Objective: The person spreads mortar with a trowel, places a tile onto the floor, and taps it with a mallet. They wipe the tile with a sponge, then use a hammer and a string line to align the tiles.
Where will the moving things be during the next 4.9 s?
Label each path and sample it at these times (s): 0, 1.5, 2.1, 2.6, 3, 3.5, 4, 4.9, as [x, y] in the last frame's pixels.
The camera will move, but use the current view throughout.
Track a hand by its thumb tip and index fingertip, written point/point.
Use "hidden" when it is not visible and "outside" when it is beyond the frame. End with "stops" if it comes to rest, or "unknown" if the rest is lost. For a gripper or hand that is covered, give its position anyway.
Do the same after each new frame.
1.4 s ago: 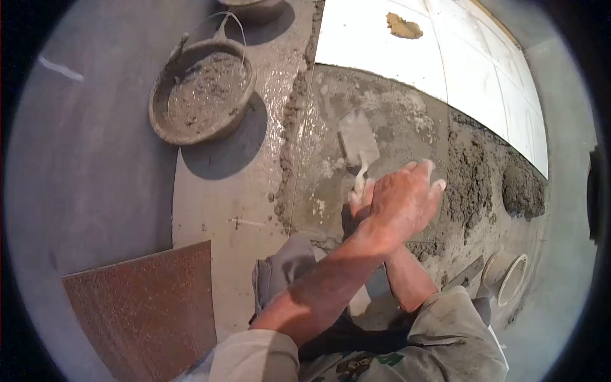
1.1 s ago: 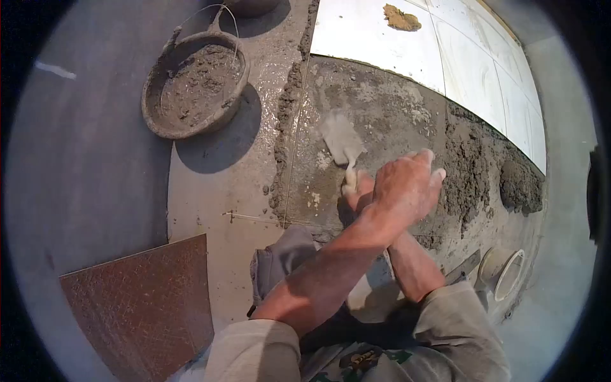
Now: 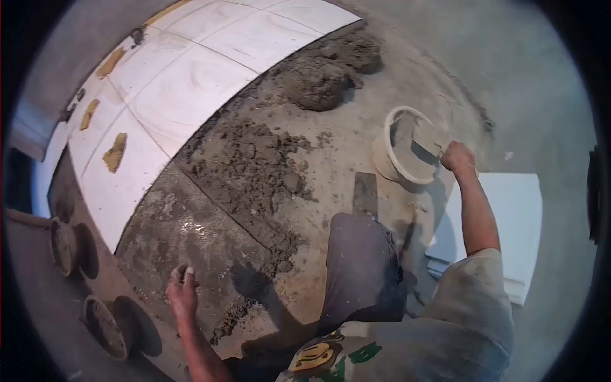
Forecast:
metal trowel with pale handle: [427, 141] [423, 141] [216, 264] [168, 315] [149, 289] [142, 286] [136, 270] [135, 273]
left hand: [191, 271]/[188, 266] [239, 246]/[230, 244] [157, 303]/[149, 292] [144, 340]/[138, 333] [143, 335]/[141, 330] [141, 331]/[139, 323] [138, 325]/[138, 317] [132, 324]/[131, 314]
right hand: [446, 159]/[450, 156] [435, 169]/[436, 171] [231, 262]/[235, 248] [180, 308]/[181, 297] [164, 286]/[166, 278] [156, 283]/[160, 277] [149, 271]/[153, 261] [154, 281]/[162, 272]

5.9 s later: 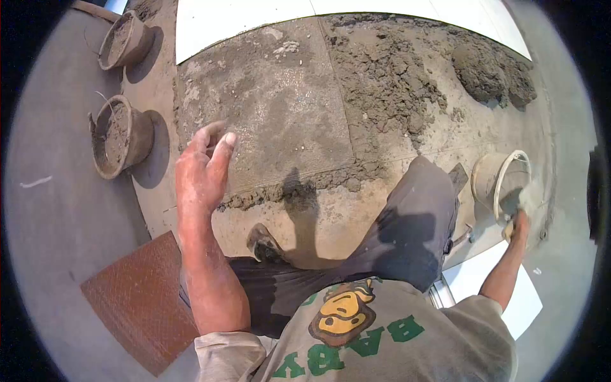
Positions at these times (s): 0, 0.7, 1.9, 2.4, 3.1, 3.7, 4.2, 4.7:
metal trowel with pale handle: [522, 202] [507, 191] [386, 146] [311, 139] [400, 119] [501, 208] [501, 208] hidden
left hand: [230, 135]/[216, 128] [277, 199]/[258, 192] [297, 238]/[278, 228] [287, 283]/[274, 277] [317, 249]/[300, 241] [370, 206]/[353, 195] [303, 268]/[278, 261] [202, 355]/[176, 355]
right hand: [518, 204]/[514, 209] [511, 188]/[514, 190] [420, 183]/[419, 172] [352, 165]/[349, 155] [428, 164]/[428, 156] [516, 193]/[520, 192] [441, 156]/[443, 148] [436, 135]/[440, 117]

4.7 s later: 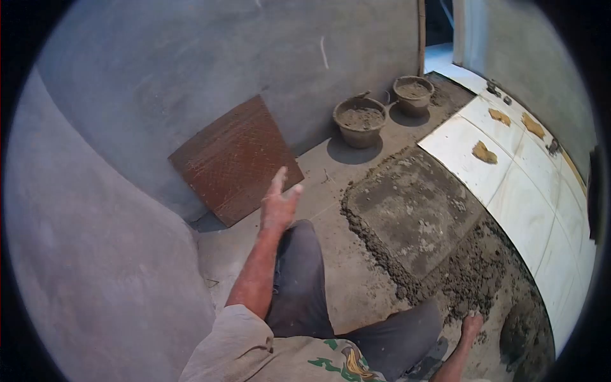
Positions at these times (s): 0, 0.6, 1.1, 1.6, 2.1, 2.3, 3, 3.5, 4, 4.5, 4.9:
large white tile with brown back: [237, 160] [237, 160] [236, 162] [234, 163] [238, 171] [225, 168] [228, 165] [237, 169] [264, 197] [291, 206] [382, 167]
left hand: [300, 189]/[282, 170] [179, 181]/[181, 188] [178, 176]/[186, 185] [179, 179]/[185, 186] [176, 181]/[183, 181] [177, 184]/[184, 186] [175, 186]/[183, 185] [176, 187]/[184, 187] [202, 217]/[207, 227] [204, 213]/[204, 222] [311, 123]/[308, 124]
right hand: [467, 316]/[479, 311] [326, 122]/[335, 126] [265, 97]/[273, 108] [264, 94]/[270, 107] [212, 120]/[215, 112] [195, 136]/[203, 128] [244, 99]/[252, 96] [268, 96]/[272, 107] [282, 128]/[292, 131] [345, 142]/[354, 147] [469, 211]/[465, 217]

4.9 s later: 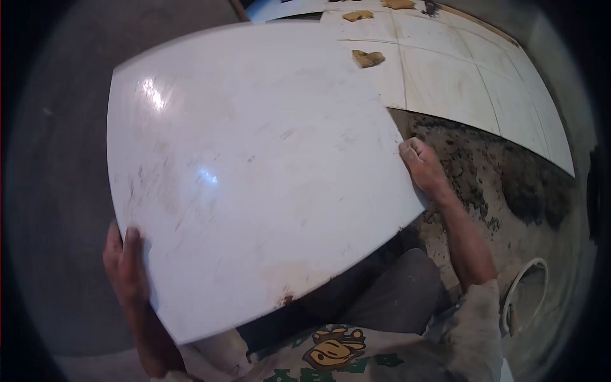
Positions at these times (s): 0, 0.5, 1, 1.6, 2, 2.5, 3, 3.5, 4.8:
large white tile with brown back: [258, 172] [351, 143] [328, 164] [333, 160] stops
left hand: [133, 221]/[138, 215] [272, 130]/[270, 130] [269, 166]/[268, 167] [274, 162]/[272, 165] [275, 162]/[273, 165] [274, 163]/[272, 166] [275, 160]/[271, 162] [275, 161]/[271, 162] [272, 165]/[269, 163]
right hand: [393, 143]/[393, 150] [444, 193]/[436, 196] [409, 206]/[406, 209] [402, 191]/[400, 197] [403, 189]/[399, 196] [401, 191]/[397, 197] [401, 189]/[398, 195] [400, 188]/[397, 194] [398, 188]/[398, 199]

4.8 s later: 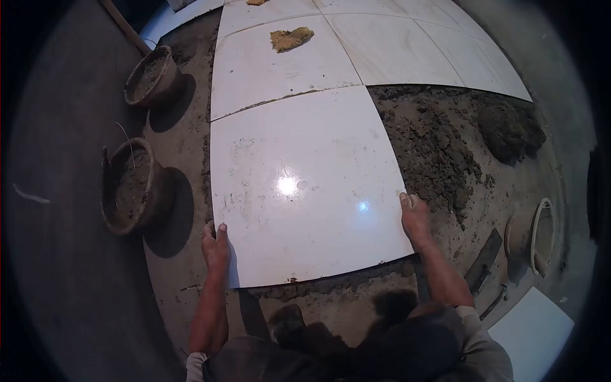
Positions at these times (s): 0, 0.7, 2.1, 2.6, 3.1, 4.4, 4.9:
left hand: [223, 226]/[216, 223] [221, 228]/[215, 224] [215, 223]/[213, 223] [219, 223]/[217, 225] [103, 191]/[105, 172] [294, 176]/[275, 147] [278, 170]/[251, 163]
right hand: [403, 195]/[404, 206] [401, 192]/[403, 202] [398, 203]/[403, 201] [398, 202]/[403, 202] [554, 167]/[551, 149] [429, 375]/[432, 375] [413, 228]/[419, 224]

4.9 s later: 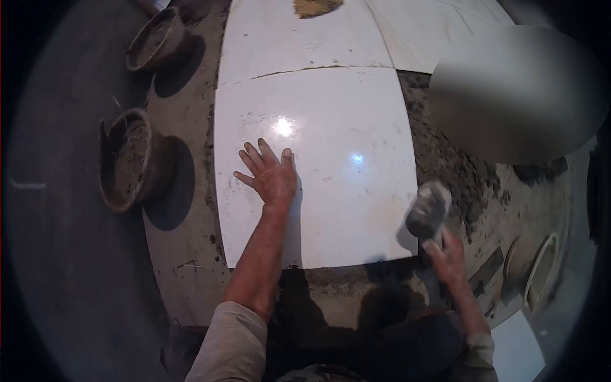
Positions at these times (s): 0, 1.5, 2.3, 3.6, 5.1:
rubber mallet with wooden handle: [431, 220] [267, 104] [263, 102] [264, 114] [322, 93]
left hand: [288, 153]/[258, 143] [274, 150]/[245, 146] [273, 149]/[244, 144] [266, 144]/[240, 137] [282, 121]/[247, 124]
right hand: [423, 245]/[430, 241] [281, 119]/[297, 131] [281, 122]/[291, 135] [282, 135]/[299, 137] [339, 119]/[350, 129]

